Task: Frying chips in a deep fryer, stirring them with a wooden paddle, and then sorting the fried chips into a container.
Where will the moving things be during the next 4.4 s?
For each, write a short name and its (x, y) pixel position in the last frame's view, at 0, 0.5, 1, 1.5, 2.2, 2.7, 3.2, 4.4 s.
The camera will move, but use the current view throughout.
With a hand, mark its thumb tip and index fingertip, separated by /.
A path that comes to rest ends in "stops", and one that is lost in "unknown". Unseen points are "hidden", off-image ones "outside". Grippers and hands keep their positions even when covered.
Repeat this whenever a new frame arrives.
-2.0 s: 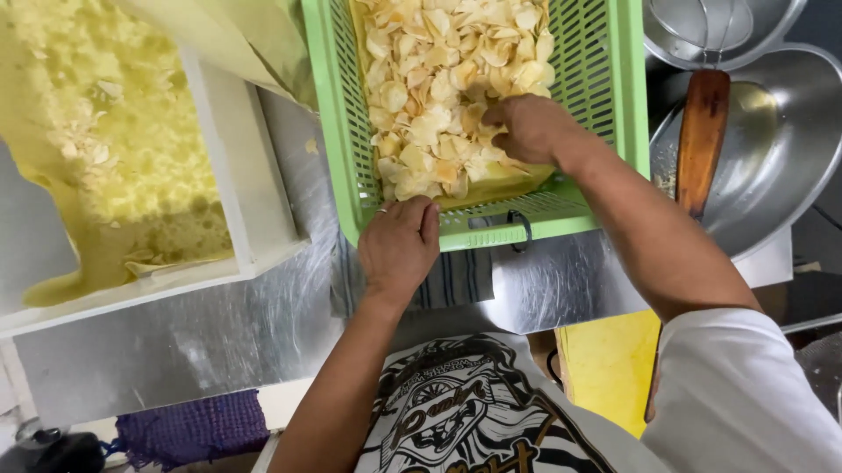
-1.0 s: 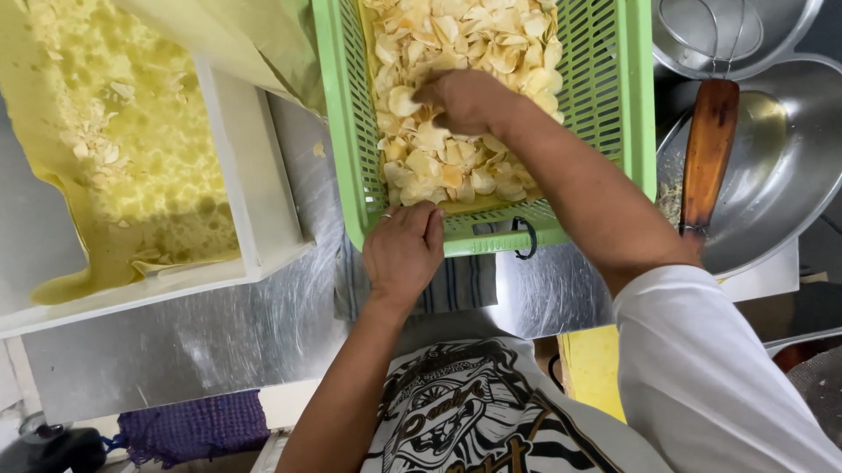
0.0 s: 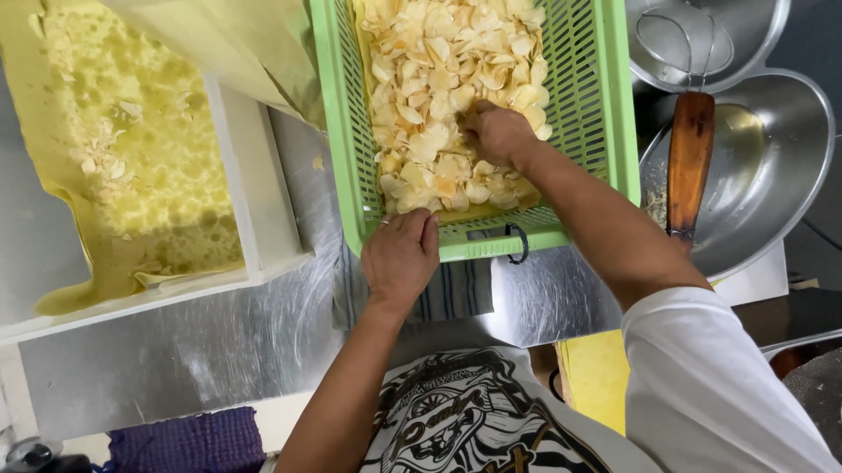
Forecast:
right hand: (463, 140)/(463, 135) (704, 144)/(693, 149) (607, 158)/(611, 154) (515, 132)/(515, 112) (527, 95)/(518, 97) (494, 146)/(482, 140) (522, 160)/(522, 149) (669, 212)/(677, 212)

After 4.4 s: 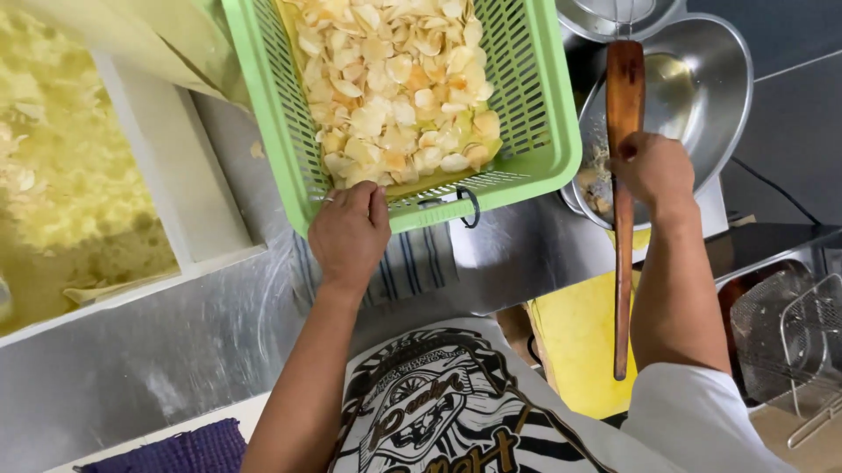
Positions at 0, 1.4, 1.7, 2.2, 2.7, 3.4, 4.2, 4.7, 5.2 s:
right hand: (610, 162)/(618, 161) (456, 88)/(442, 73) (401, 104)/(389, 66) (387, 97)/(370, 81) (455, 30)/(453, 20) (398, 49)/(393, 38) (339, 34)/(342, 28) (353, 60)/(361, 66) (326, 20)/(324, 29)

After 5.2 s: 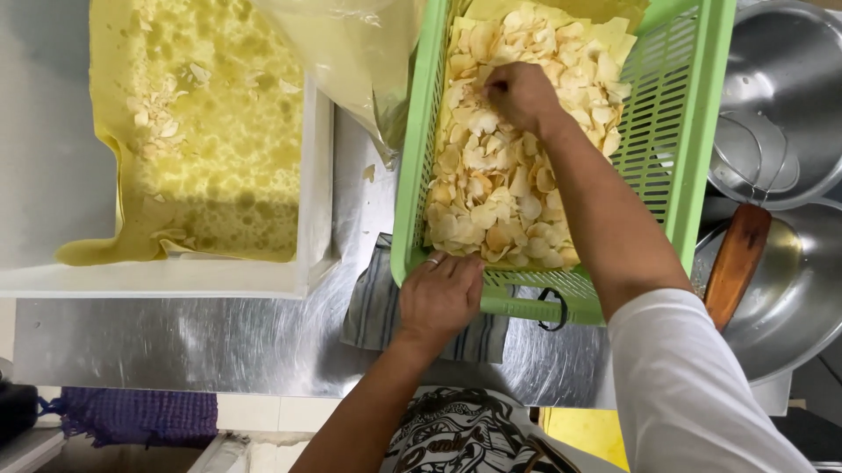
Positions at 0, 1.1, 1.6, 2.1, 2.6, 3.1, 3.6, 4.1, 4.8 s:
small fried chip: hidden (601, 143) (738, 289) hidden hidden hidden hidden hidden hidden
left hand: (480, 266)/(476, 262) (484, 264)/(478, 261) (478, 276)/(474, 272) (471, 275)/(469, 275) (475, 283)/(469, 287) (469, 281)/(465, 284) (468, 281)/(466, 275) (473, 280)/(470, 281) (473, 278)/(468, 274)
right hand: (487, 90)/(481, 96) (606, 149)/(614, 151) (749, 294)/(753, 301) (745, 356)/(741, 359) (714, 343)/(710, 351) (621, 212)/(618, 184) (609, 213)/(632, 167) (739, 345)/(743, 313) (607, 262)/(608, 251)

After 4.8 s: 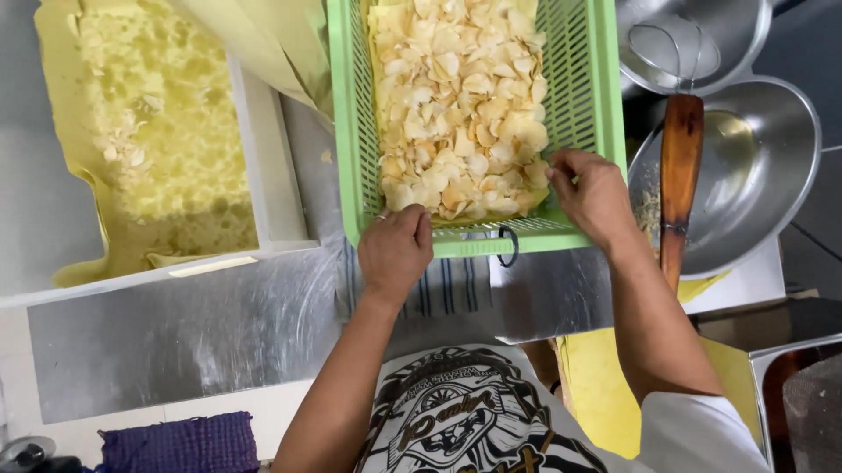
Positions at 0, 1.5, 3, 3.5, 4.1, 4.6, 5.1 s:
right hand: (548, 173)/(548, 164) (566, 74)/(583, 63) (567, 187)/(566, 194) (582, 194)/(577, 180) (576, 188)/(574, 182) (575, 187)/(573, 184) (677, 230)/(700, 213)

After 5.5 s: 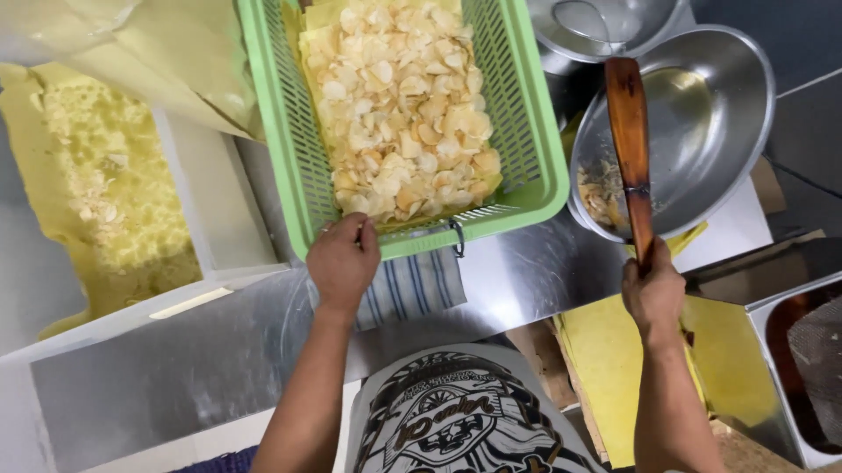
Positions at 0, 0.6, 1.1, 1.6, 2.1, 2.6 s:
wire skimmer with long wooden handle: (634, 160) (655, 191) (469, 161) (516, 149) (535, 154) (535, 155)
right hand: (635, 263)/(649, 238) (657, 320)/(658, 290) (540, 259)/(544, 216) (578, 260)/(594, 209) (625, 277)/(636, 217) (620, 286)/(630, 228)

